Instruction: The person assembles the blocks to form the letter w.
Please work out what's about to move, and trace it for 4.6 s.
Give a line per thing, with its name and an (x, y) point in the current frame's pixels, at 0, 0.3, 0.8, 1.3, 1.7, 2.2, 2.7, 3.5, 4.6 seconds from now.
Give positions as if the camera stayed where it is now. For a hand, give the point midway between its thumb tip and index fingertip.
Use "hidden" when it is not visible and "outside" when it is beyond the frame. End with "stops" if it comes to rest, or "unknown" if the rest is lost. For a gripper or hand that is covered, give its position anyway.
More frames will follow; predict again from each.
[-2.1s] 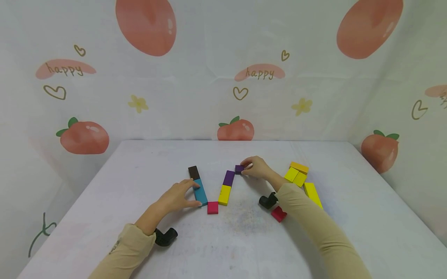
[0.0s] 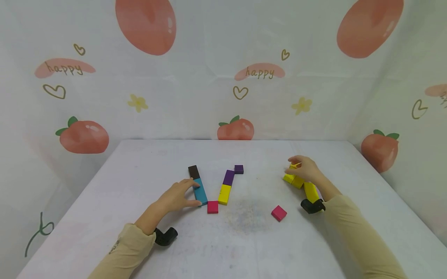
short yellow block: (288, 177) (290, 174) (290, 174) (289, 174) (286, 172) (275, 173) (266, 175) (255, 179) hidden
right hand: (286, 166) (290, 170) (288, 173) (287, 174) (283, 171) (273, 172) (264, 175) (252, 179) unknown

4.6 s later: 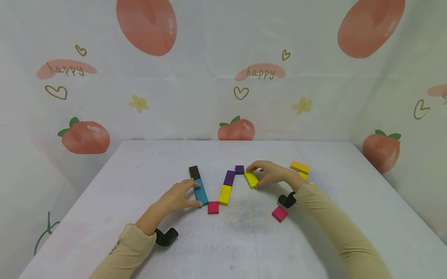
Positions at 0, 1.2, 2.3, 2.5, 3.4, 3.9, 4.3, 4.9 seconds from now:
short yellow block: (303, 176) (303, 176) (300, 180) (300, 179) (286, 178) (278, 181) (273, 186) (266, 193)

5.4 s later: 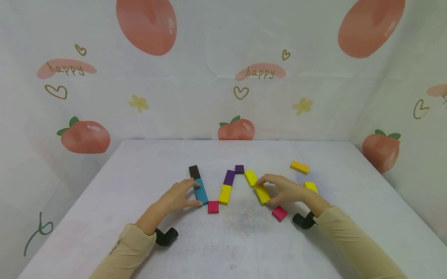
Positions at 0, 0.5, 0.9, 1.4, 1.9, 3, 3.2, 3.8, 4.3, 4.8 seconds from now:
red square block: (279, 213) (279, 213) (279, 213) (279, 213) (279, 213) (279, 213) (279, 213) (279, 213) (279, 212) (277, 204)
right hand: (260, 195) (258, 196) (257, 197) (259, 196) (259, 199) (270, 196) (275, 201) (278, 214) (278, 214) (278, 207)

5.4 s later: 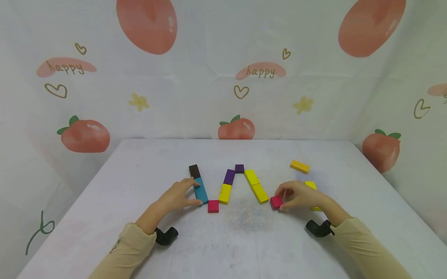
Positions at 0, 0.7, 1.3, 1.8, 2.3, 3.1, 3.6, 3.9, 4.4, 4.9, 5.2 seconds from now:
long yellow block: (311, 186) (311, 186) (311, 186) (311, 186) (311, 186) (313, 195) (312, 195) (308, 193) (299, 191) (294, 191) (291, 191)
right hand: (277, 205) (276, 208) (276, 209) (280, 202) (295, 188) (307, 196) (305, 197) (301, 195) (292, 191) (287, 192) (284, 192)

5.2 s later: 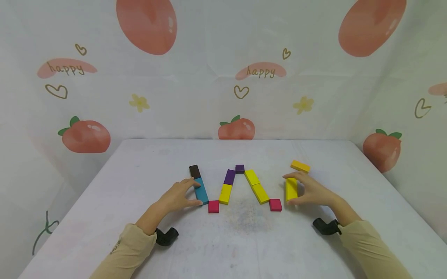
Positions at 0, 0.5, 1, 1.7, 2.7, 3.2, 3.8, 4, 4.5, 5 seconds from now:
right hand: (285, 192) (280, 191) (279, 190) (279, 190) (282, 192) (294, 174) (300, 164) stops

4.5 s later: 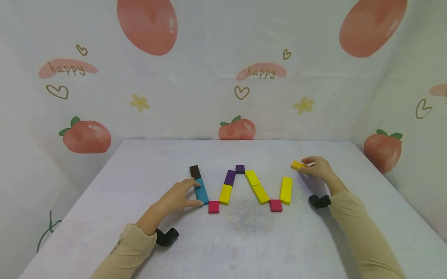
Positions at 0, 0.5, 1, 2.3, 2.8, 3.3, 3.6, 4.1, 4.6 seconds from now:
orange-yellow block: (299, 167) (299, 166) (297, 164) (287, 169) stops
right hand: (301, 166) (300, 167) (298, 164) (289, 168) (288, 170) (287, 166) (287, 168) stops

